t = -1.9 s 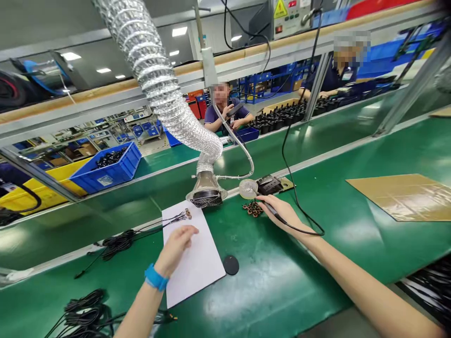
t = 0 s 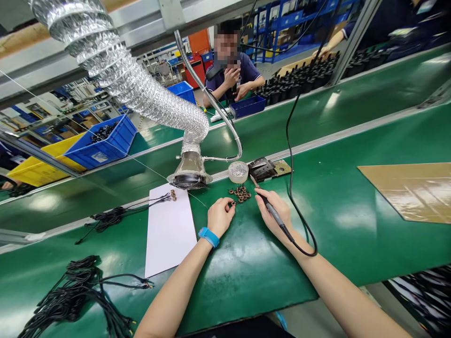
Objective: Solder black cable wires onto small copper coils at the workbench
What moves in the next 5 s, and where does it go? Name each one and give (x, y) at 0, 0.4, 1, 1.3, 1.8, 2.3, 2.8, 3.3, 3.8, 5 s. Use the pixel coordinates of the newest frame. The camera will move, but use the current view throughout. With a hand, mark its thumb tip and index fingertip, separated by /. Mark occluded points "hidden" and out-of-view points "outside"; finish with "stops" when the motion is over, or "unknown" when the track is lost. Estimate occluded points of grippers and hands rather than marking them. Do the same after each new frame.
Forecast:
small copper coil: (232, 204) (232, 203) (204, 243) (204, 245) stops
thin solder wire: (166, 178) (166, 179) (122, 181) (124, 184) (120, 189) (119, 193) (136, 189) (128, 190) (130, 200) (135, 197)
left hand: (233, 207)/(234, 203) (236, 207)/(233, 202) (206, 247)/(206, 245) (208, 250)/(204, 244) (200, 246)/(199, 256) (199, 245)/(200, 254) (202, 242)/(203, 249) (198, 243)/(198, 251) (198, 241)/(200, 249) (201, 256)/(205, 253)
right hand: (259, 198)/(254, 191) (258, 198)/(254, 191) (255, 202)/(251, 193) (254, 201)/(251, 194) (255, 200)/(252, 193) (255, 201)/(252, 194) (254, 201)/(251, 194) (253, 202)/(250, 194) (252, 204)/(249, 195) (250, 205)/(247, 197)

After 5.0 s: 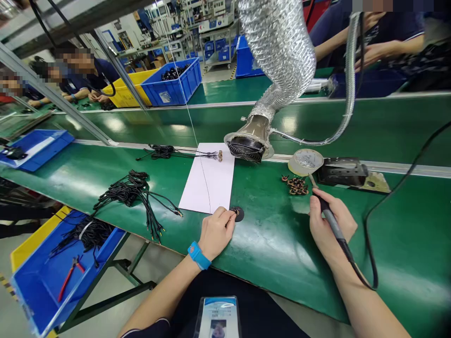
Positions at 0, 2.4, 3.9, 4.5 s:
soldering iron: (330, 217) hidden (237, 234) (242, 229)
bundled black cable: hidden (136, 172) (165, 185) (165, 187)
thin solder wire: (195, 139) (146, 131) (191, 147) (193, 147)
left hand: (234, 216)/(236, 216) (181, 179)/(187, 175) (226, 214)/(225, 218) (226, 213)/(228, 212)

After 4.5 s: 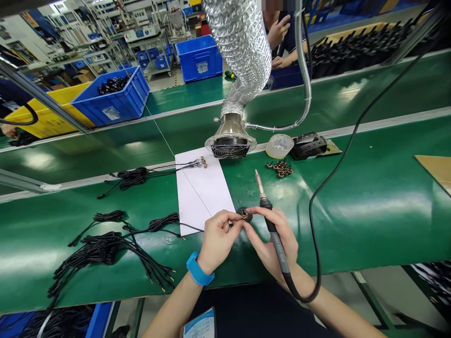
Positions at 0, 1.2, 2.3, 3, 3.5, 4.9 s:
soldering iron: (274, 234) (271, 235) (302, 233) (303, 230) (292, 228) (294, 230)
left hand: (242, 222)/(243, 219) (248, 219)/(247, 226) (241, 210)/(241, 213) stops
right hand: (248, 224)/(254, 210) (254, 223)/(251, 214) (276, 219)/(266, 218) (282, 217)/(270, 216) (269, 214)/(261, 208) (272, 218)/(268, 209)

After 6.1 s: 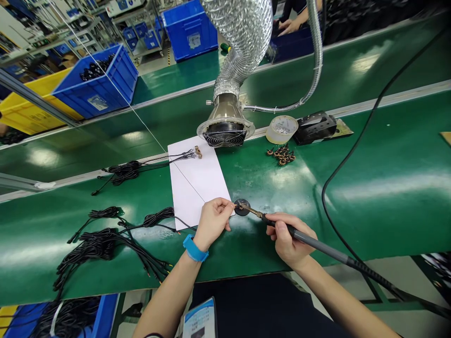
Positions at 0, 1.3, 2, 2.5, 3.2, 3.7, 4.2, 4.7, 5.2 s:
soldering iron: (303, 237) (254, 220) (255, 220) (257, 224) (258, 217) (305, 246) (300, 250) (299, 250) (304, 248)
right hand: (276, 221)/(267, 218) (246, 212)/(237, 198) (246, 210)/(237, 198) (246, 213)/(241, 201) (248, 207)/(241, 194) (275, 224)/(270, 219) (277, 232)/(269, 230) (275, 231)/(267, 230) (279, 231)/(271, 227)

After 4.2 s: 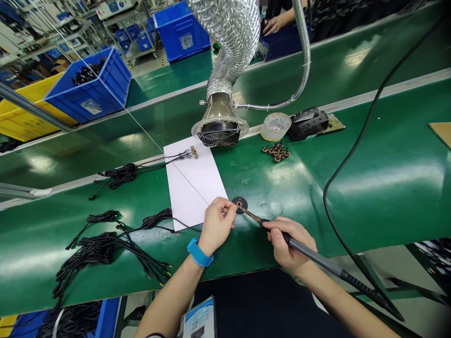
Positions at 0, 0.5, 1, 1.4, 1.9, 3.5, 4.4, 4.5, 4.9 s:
soldering iron: (296, 244) (295, 244) (300, 242) (297, 239) (259, 217) (284, 223) (266, 208) (264, 209) (269, 211)
black round disc: (240, 205) (240, 205) (240, 205) (240, 205) (240, 205) (253, 214) (238, 214) (237, 214) (238, 210)
small copper coil: (239, 204) (239, 204) (239, 204) (239, 204) (239, 204) hidden (222, 211) (220, 209) (223, 208)
bundled black cable: (156, 220) (156, 220) (157, 220) (156, 220) (152, 223) hidden (121, 247) (122, 245) (135, 235)
thin solder wire: (166, 156) (166, 156) (167, 156) (166, 156) (164, 156) hidden (144, 137) (145, 138) (158, 138)
right hand: (273, 228)/(265, 226) (272, 227)/(263, 226) (275, 226)/(268, 223) (271, 221)/(265, 217) (249, 213)/(244, 194) (262, 215)/(254, 202) (244, 206)/(242, 192) (243, 207)/(240, 195) (246, 202)/(239, 192)

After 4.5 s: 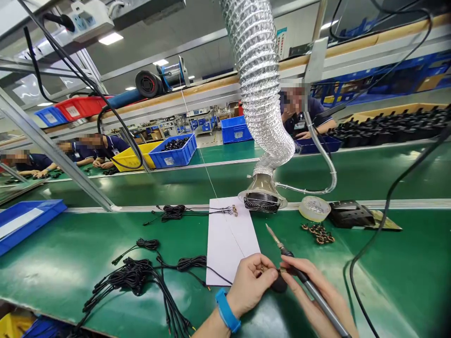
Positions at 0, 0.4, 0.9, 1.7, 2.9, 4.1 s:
soldering iron: (308, 284) (313, 287) (313, 287) (313, 289) (254, 236) (288, 269)
small copper coil: (262, 269) (265, 271) (266, 271) (266, 273) (240, 223) (238, 216)
bundled black cable: (192, 263) (195, 262) (196, 261) (194, 262) (167, 214) (175, 219)
thin solder wire: (215, 193) (221, 196) (220, 200) (214, 205) (175, 186) (218, 184)
left hand: (281, 273)/(276, 276) (274, 273)/(277, 275) (278, 275)/(277, 277) (266, 257)/(268, 266) (164, 216)/(161, 214) (245, 252)/(244, 263)
right hand: (286, 275)/(283, 261) (288, 270)/(283, 257) (288, 272)/(283, 258) (288, 272)/(283, 259) (243, 225)/(234, 216) (279, 255)/(272, 248)

